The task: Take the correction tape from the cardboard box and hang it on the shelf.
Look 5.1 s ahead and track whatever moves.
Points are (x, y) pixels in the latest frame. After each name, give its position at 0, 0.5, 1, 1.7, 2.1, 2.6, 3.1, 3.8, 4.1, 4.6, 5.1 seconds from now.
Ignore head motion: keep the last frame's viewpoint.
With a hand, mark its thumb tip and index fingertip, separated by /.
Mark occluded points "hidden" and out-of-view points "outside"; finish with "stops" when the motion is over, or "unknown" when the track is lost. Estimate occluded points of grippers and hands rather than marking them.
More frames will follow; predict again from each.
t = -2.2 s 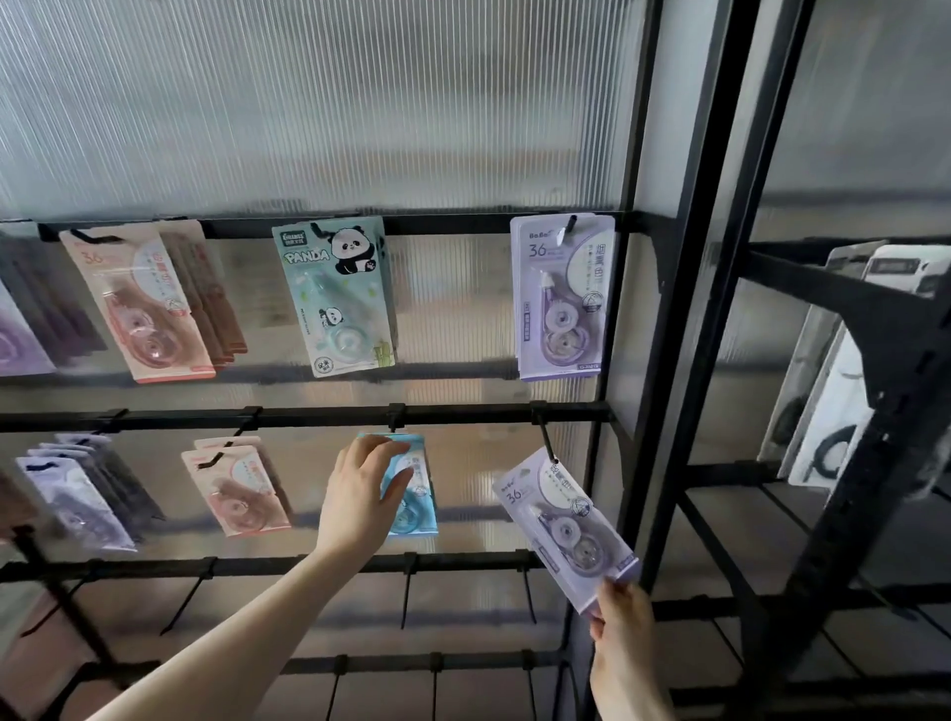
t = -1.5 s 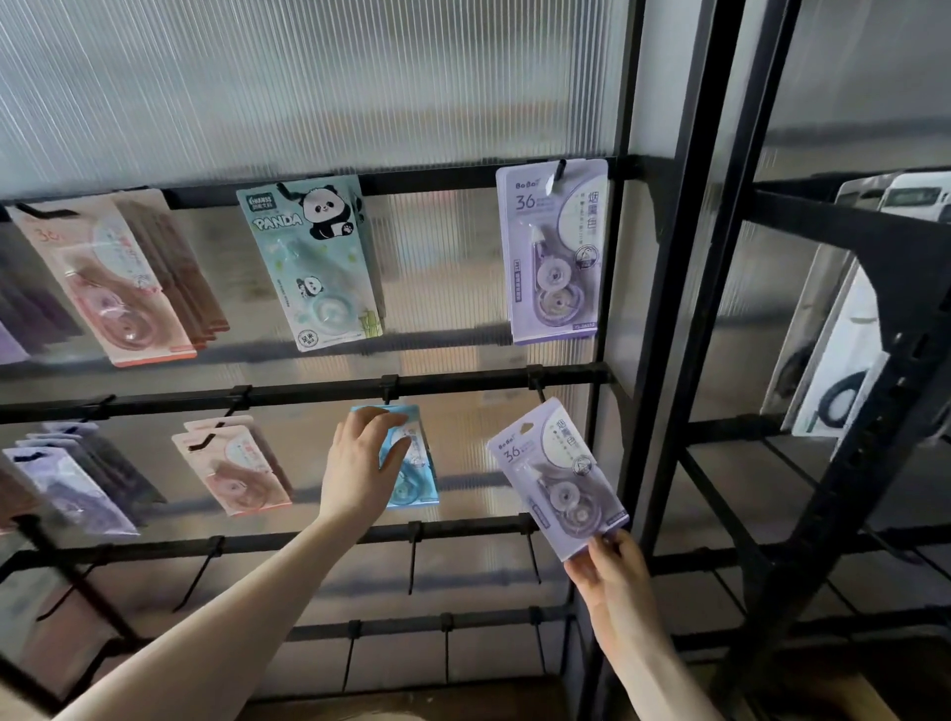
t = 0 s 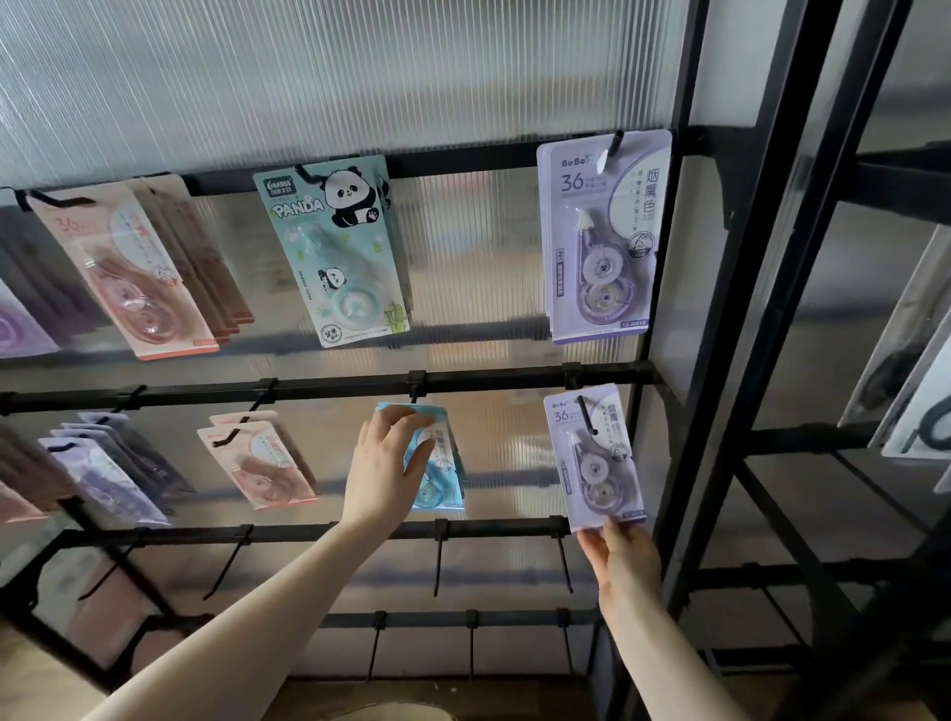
purple correction tape pack: (593, 456) (584, 427) stops
left hand: (428, 438)/(427, 414) (405, 464)/(396, 421) (329, 533)/(316, 490) (199, 671)/(198, 631) outside outside outside outside outside outside outside
right hand: (606, 516)/(600, 510) (581, 508)/(577, 511) (518, 523)/(525, 521) (364, 624)/(381, 608) outside/(406, 705) outside outside outside outside outside outside

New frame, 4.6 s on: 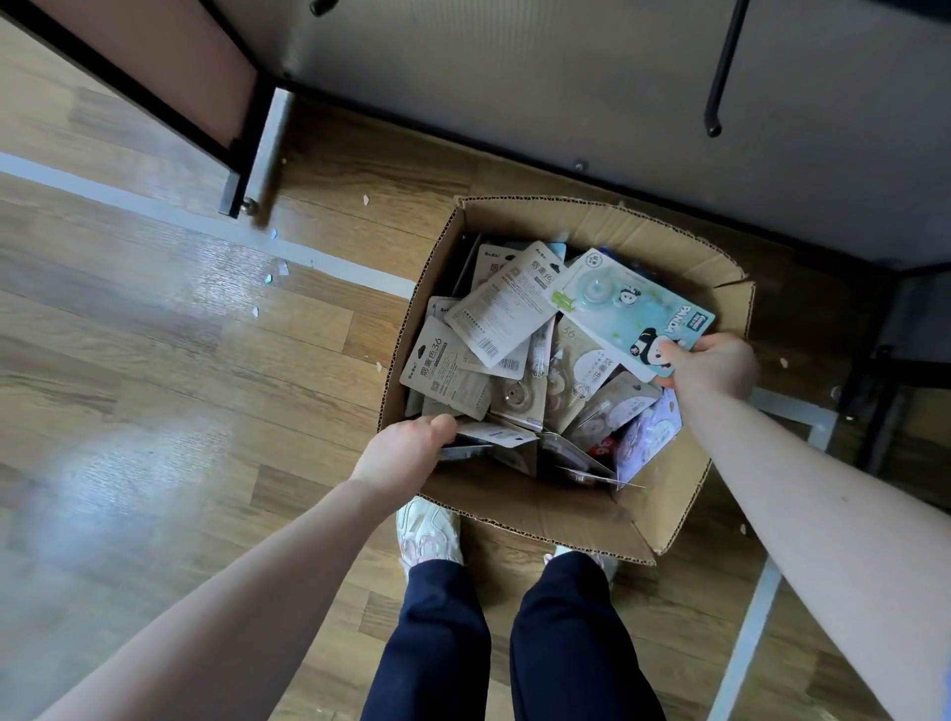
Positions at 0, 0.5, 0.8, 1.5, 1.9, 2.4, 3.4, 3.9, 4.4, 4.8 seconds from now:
green panda correction tape pack: (629, 314) (667, 322) (710, 297) hidden hidden hidden hidden hidden hidden hidden
blue correction tape pack: (461, 450) (463, 431) (471, 390) outside hidden hidden hidden hidden hidden hidden
left hand: (432, 440)/(445, 426) (453, 402)/(457, 395) (453, 352)/(452, 349) unknown
right hand: (661, 341)/(674, 348) (712, 324)/(722, 316) (799, 271)/(782, 288) unknown

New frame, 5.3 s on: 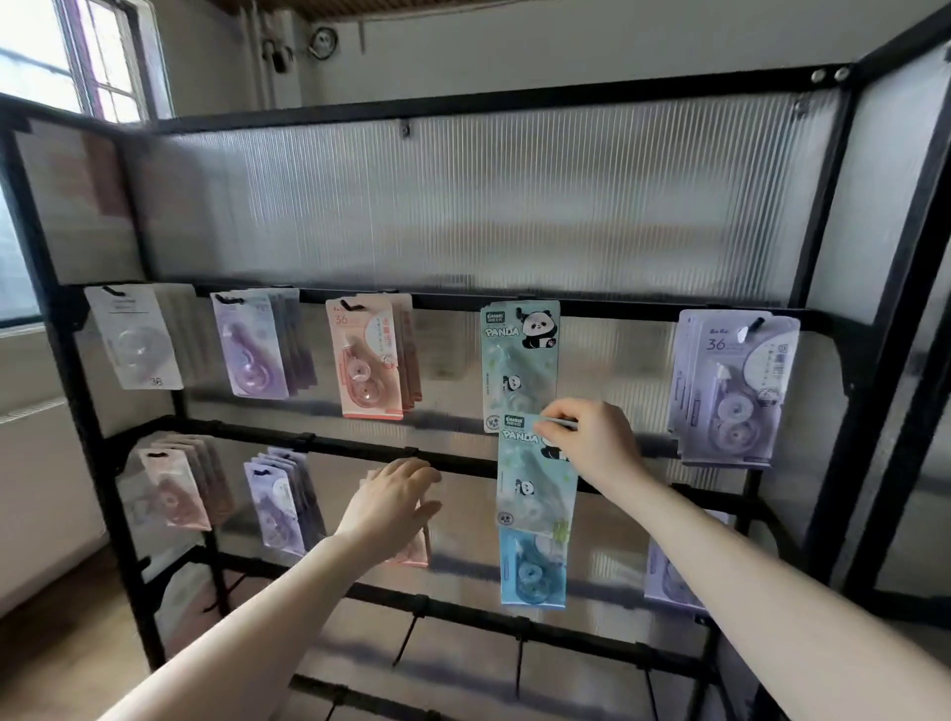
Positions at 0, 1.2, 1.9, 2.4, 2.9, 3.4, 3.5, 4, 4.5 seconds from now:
green panda correction tape pack: (536, 477) (516, 368) (518, 378) (522, 370) stops
left hand: (443, 495)/(445, 467) (424, 482)/(425, 455) (427, 496)/(430, 468) (415, 501)/(418, 469) (419, 511)/(417, 470) (380, 581)/(378, 535) (363, 594)/(366, 548) (310, 701)/(324, 651) outside
right hand: (535, 422)/(537, 431) (519, 295)/(513, 303) (523, 302)/(512, 304) (543, 313)/(540, 288) (555, 419)/(570, 382) (491, 534)/(507, 496) (480, 551)/(497, 514) (422, 700)/(447, 658) outside

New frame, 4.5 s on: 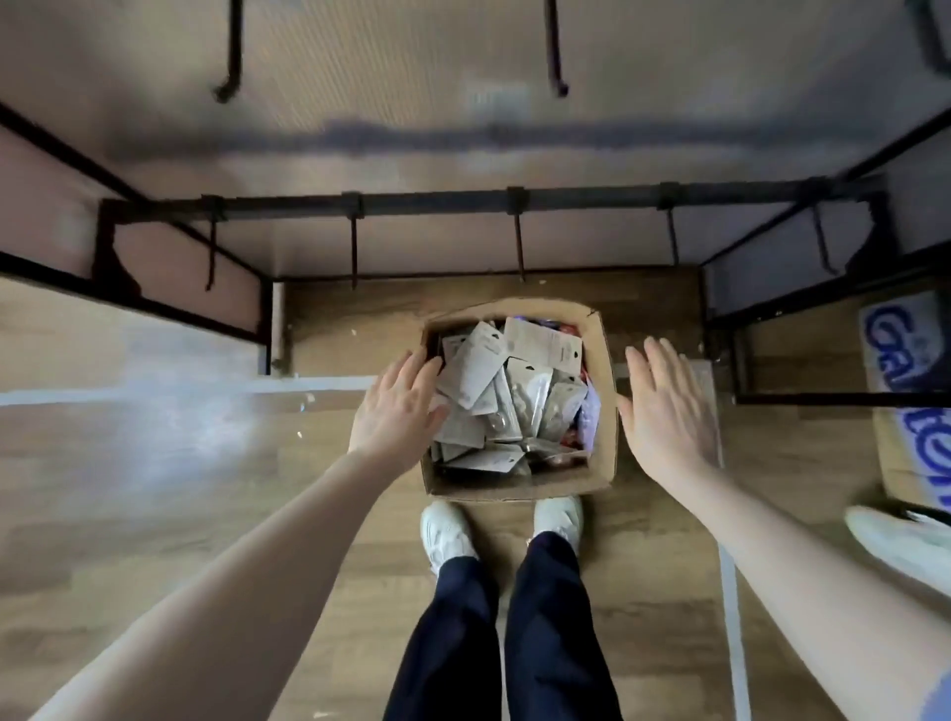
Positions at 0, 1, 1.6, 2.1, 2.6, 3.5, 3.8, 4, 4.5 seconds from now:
blue correction tape pack: (486, 459) (498, 445) (503, 439) (498, 432) (486, 422) (457, 242) hidden hidden hidden
pink correction tape pack: (544, 346) (544, 346) (538, 344) (538, 346) (574, 351) (748, 252) hidden hidden hidden
left hand: (447, 397)/(435, 345) (516, 458)/(508, 446) (490, 436)/(502, 430) (470, 434)/(487, 428) (477, 391)/(477, 396) (457, 97)/(463, 111) unknown
right hand: (628, 404)/(640, 355) (600, 433)/(599, 413) (573, 368)/(567, 341) (579, 359)/(573, 350) (598, 332)/(599, 328) (819, 166)/(791, 138) unknown

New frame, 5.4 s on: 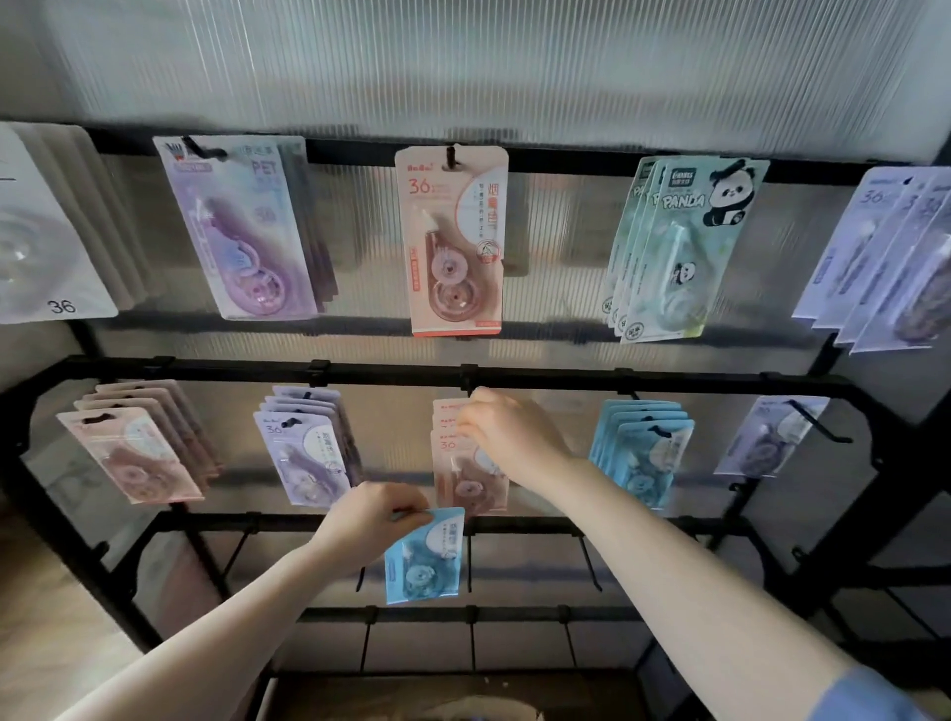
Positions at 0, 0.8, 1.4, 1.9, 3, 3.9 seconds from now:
blue correction tape pack: (423, 556) (398, 557) (408, 566) (413, 563) (244, 637) (237, 608)
left hand: (430, 511)/(426, 517) (403, 511)/(398, 515) (413, 520)/(410, 522) (417, 518)/(414, 521) (224, 600)/(231, 593) (215, 586)/(224, 578)
right hand: (466, 422)/(460, 420) (459, 413)/(454, 413) (474, 477)/(466, 422) (472, 457)/(467, 403) (358, 603)/(366, 548) (340, 660)/(353, 615)

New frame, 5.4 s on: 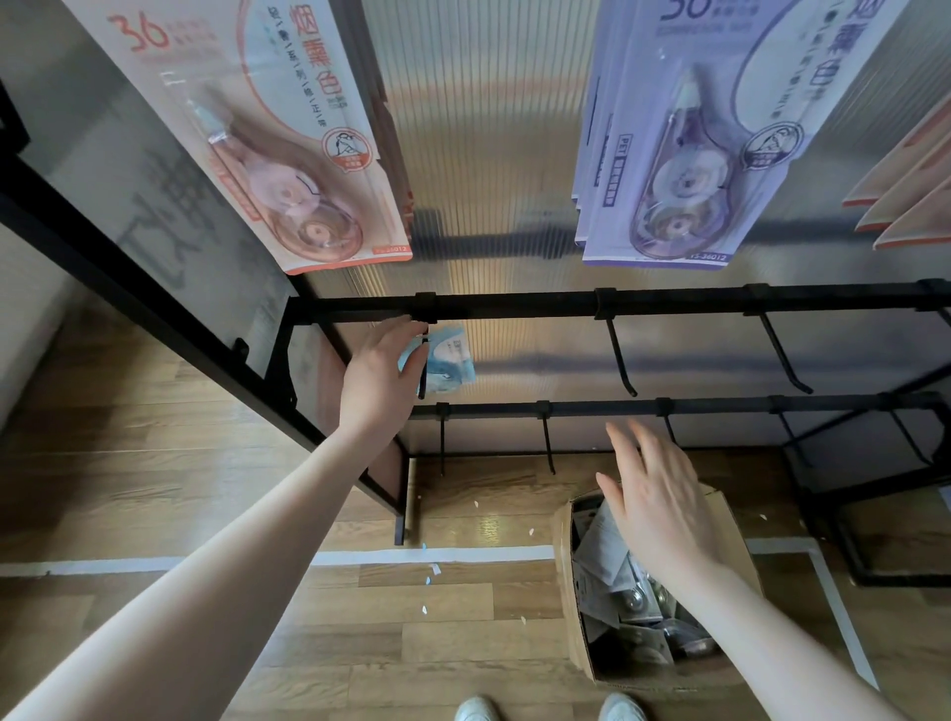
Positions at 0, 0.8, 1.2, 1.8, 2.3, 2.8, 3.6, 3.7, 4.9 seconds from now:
blue correction tape pack: (594, 598) (594, 598) (594, 598) (594, 598) (594, 598) (612, 600) (634, 594) (623, 586) (499, 442)
olive green correction tape pack: (662, 571) (662, 571) (662, 571) (662, 571) (662, 571) (677, 580) (749, 551) (761, 546) (643, 445)
left hand: (420, 341)/(421, 318) (530, 503)/(511, 458) (677, 594)/(638, 546) (630, 611)/(613, 568) (588, 597)/(586, 565) (578, 613)/(591, 612) (624, 564)/(619, 561) (628, 557)/(620, 554) (485, 413)/(476, 410)
right hand: (606, 477)/(620, 429) (687, 542)/(701, 490) (805, 594)/(812, 544) (763, 616)/(761, 578) (676, 566)/(673, 532) (689, 566)/(693, 571) (770, 532)/(767, 534) (775, 526)/(776, 531) (658, 413)/(651, 404)

